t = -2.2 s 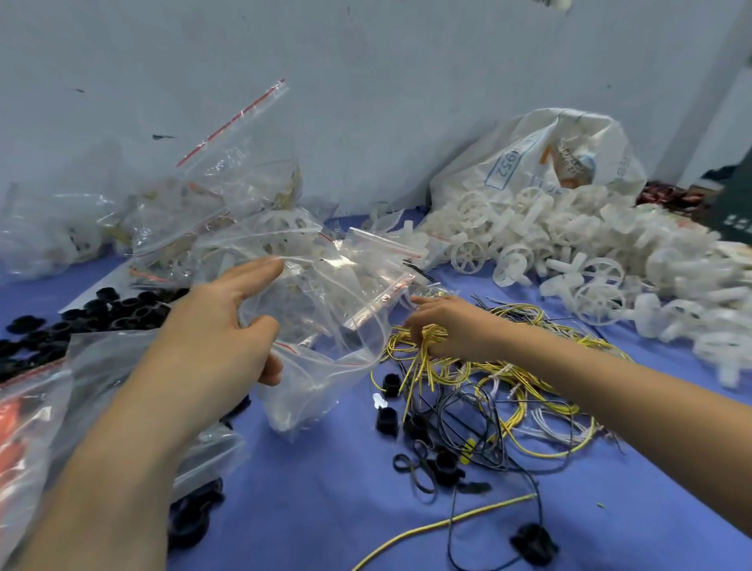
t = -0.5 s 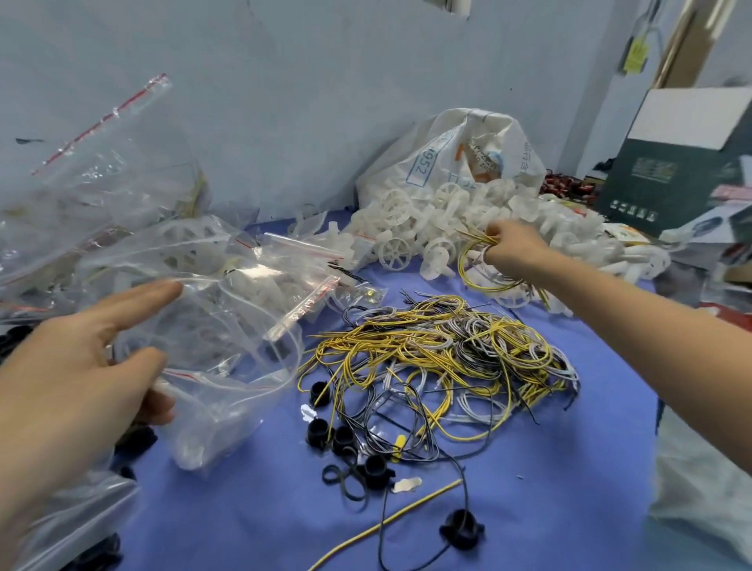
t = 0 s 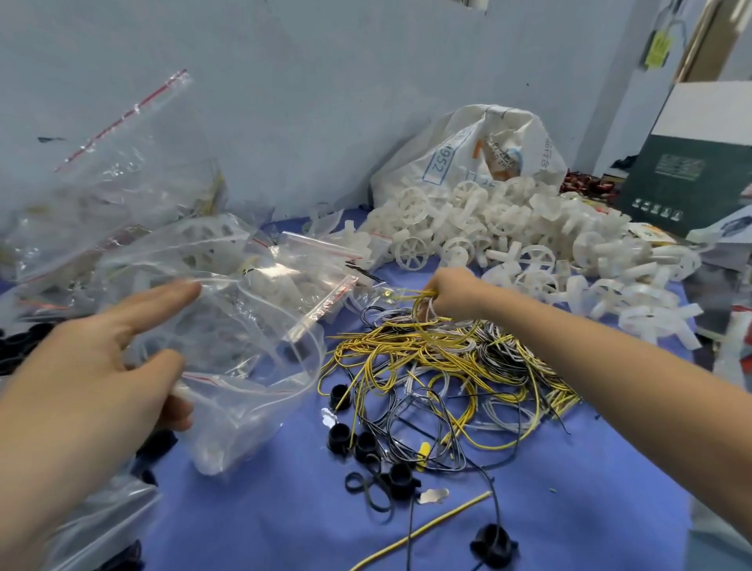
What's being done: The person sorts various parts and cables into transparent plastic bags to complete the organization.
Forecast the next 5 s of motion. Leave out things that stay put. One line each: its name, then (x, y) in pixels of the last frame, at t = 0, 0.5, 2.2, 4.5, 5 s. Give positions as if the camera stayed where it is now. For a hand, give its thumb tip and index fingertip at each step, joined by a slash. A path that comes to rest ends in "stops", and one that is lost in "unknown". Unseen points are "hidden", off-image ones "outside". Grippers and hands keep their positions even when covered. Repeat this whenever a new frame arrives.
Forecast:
clear zip bag: hidden (238, 372) (280, 432) hidden hidden
bundle of yellow and grey wires: (421, 306) (400, 310) (339, 321) (485, 421) (482, 435)
right hand: (428, 311)/(433, 319) (412, 304)/(417, 308) (279, 257)/(250, 253) (443, 409)/(435, 412) (461, 415)/(462, 425)

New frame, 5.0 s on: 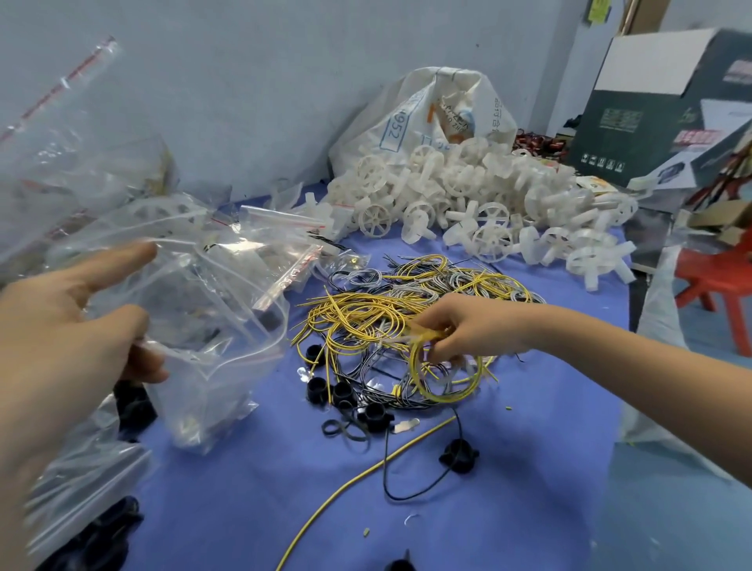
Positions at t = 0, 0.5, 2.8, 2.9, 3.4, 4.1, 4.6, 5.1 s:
clear zip bag: hidden (218, 347) (255, 309) (255, 312) (232, 354) (229, 333) (236, 289) (266, 292)
bundle of yellow and grey wires: (444, 367) (442, 398) (248, 341) (248, 345) (235, 368) (237, 369) (259, 362) (282, 355)
white plastic wheels: hidden hidden (409, 143) (380, 112) (267, 275) (228, 279) (239, 328) (268, 330)
right hand: (425, 354)/(426, 361) (434, 371)/(434, 378) (422, 138)/(417, 129) (400, 118)/(398, 104) (269, 229)/(229, 220) (239, 231)/(252, 231) (269, 201)/(278, 221) (330, 183)/(340, 180)

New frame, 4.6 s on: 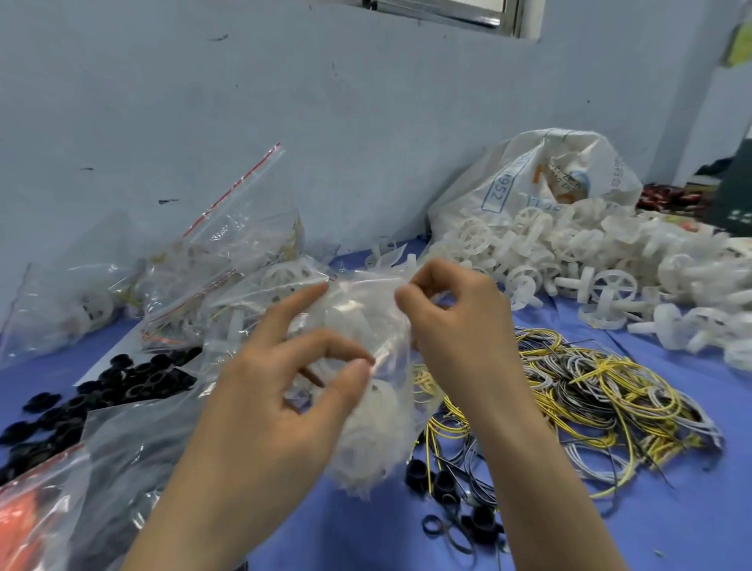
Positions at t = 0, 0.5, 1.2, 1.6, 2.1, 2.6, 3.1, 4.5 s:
clear zip bag: (370, 383) (392, 383) (366, 423) (371, 422) (381, 432) (377, 435) (373, 438) (370, 440)
bundle of yellow and grey wires: (382, 457) (404, 454) (362, 489) (358, 486) (368, 490) (363, 491) (358, 493) (354, 492)
white plastic wheels: (370, 424) (392, 424) (360, 443) (359, 442) (374, 444) (369, 446) (363, 453) (354, 464)
left hand: (386, 366)/(390, 371) (357, 375)/(331, 368) (296, 387)/(293, 300) (312, 363)/(316, 293) (368, 362)/(367, 302) (354, 364)/(349, 368) (345, 368)/(343, 375) (355, 376)/(350, 385)
right hand: (400, 290)/(407, 311) (455, 272)/(467, 271) (428, 327)/(422, 321) (425, 319)/(419, 269) (349, 368)/(348, 365) (349, 362)/(348, 360) (356, 358)/(361, 355) (366, 363)/(378, 358)

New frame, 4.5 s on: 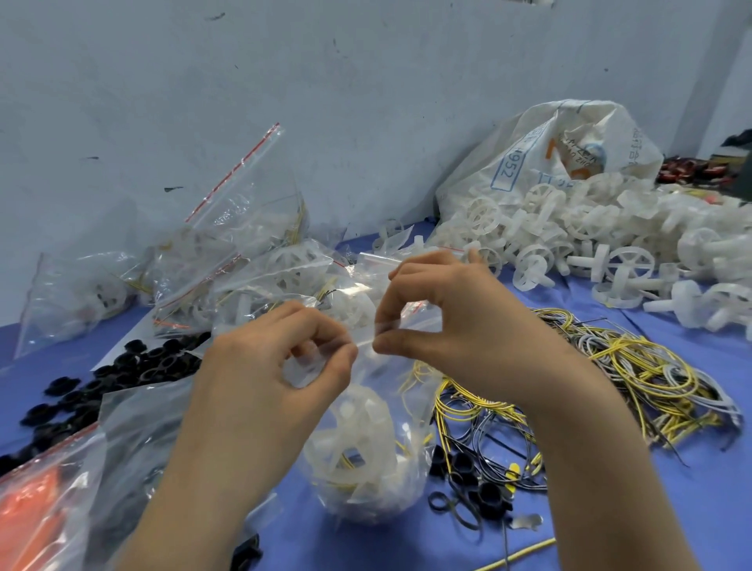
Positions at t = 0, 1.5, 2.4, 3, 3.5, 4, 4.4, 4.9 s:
clear zip bag: (370, 418) (368, 426) (353, 425) (397, 427) (210, 230) stops
bundle of yellow and grey wires: (355, 469) (351, 482) (357, 484) hidden hidden hidden hidden hidden
white plastic wheels: (355, 441) (342, 458) (343, 455) (379, 434) hidden hidden hidden hidden
clear zip bag: (135, 453) (135, 453) (135, 453) (135, 453) (141, 495) (117, 416) (174, 441) (238, 464)
black plastic cap: hidden hidden hidden hidden hidden (238, 508) (319, 438) (329, 438)
left hand: (355, 355)/(350, 364) (361, 364)/(342, 386) (303, 370)/(217, 417) outside/(99, 445) (218, 543)/(216, 505) (127, 409)/(134, 380) (190, 345)/(209, 324) (276, 418)/(281, 348)
right hand: (367, 342)/(378, 337) (369, 358)/(370, 344) (434, 306)/(412, 316) (385, 331)/(400, 374) (312, 380)/(303, 356) (204, 548)/(208, 523) (322, 440)/(294, 437) (329, 430)/(331, 401)

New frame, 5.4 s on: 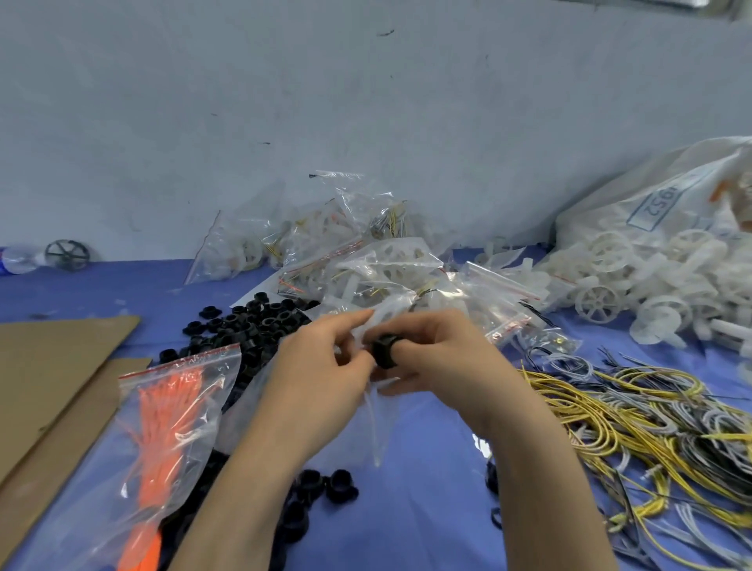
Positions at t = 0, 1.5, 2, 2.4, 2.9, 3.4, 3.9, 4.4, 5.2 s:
clear zip bag: (353, 412) (310, 359) (336, 375) (368, 400) (372, 429) (379, 406) (388, 402) (390, 413) (402, 418)
small packet of metal parts: hidden (463, 423) (399, 453) (495, 306) (328, 477) (340, 456) (345, 451) (343, 457) (346, 462)
bundle of black and yellow wires: hidden hidden hidden hidden hidden (551, 359) (551, 347) (582, 337) (594, 333)
left hand: (361, 346)/(381, 296) (296, 311)/(318, 272) (331, 328)/(353, 294) (388, 328)/(399, 336) (379, 346)/(381, 363) (353, 329)/(352, 347) (361, 328)/(357, 348) (365, 331)/(360, 350) (367, 336)/(364, 354)
right hand: (400, 354)/(360, 347) (449, 321)/(450, 336) (415, 482)/(412, 457) (477, 308)/(462, 305) (414, 397)/(421, 392) (585, 387)/(573, 384) (577, 371)/(571, 373) (600, 328)/(579, 293) (611, 322)/(587, 286)

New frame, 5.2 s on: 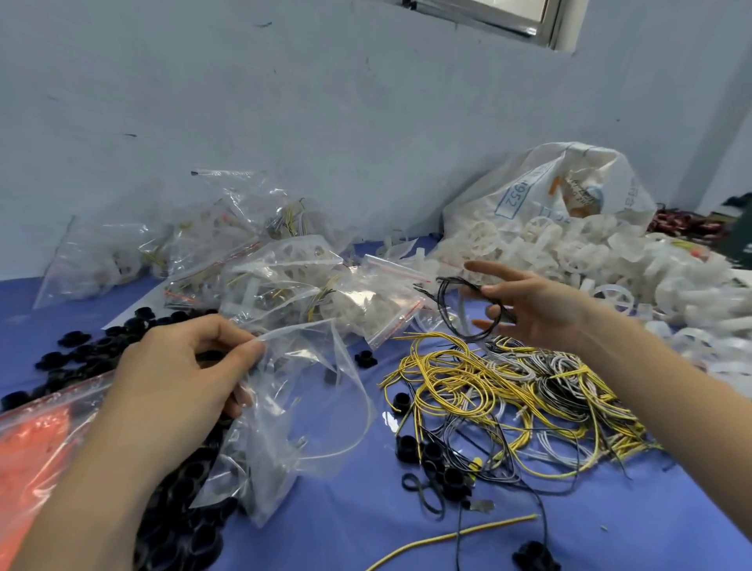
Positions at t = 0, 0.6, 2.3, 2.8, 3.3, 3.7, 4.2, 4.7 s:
clear zip bag: (300, 412) (300, 417) hidden hidden hidden (386, 407) (330, 456) (335, 442)
bundle of black and yellow wires: (468, 308) (462, 401) hidden hidden hidden (382, 420) (348, 444) hidden
white plastic wheels: hidden hidden hidden hidden hidden (508, 299) (387, 407) (410, 380)
right hand: (479, 297)/(459, 269) (440, 415)/(442, 401) unknown

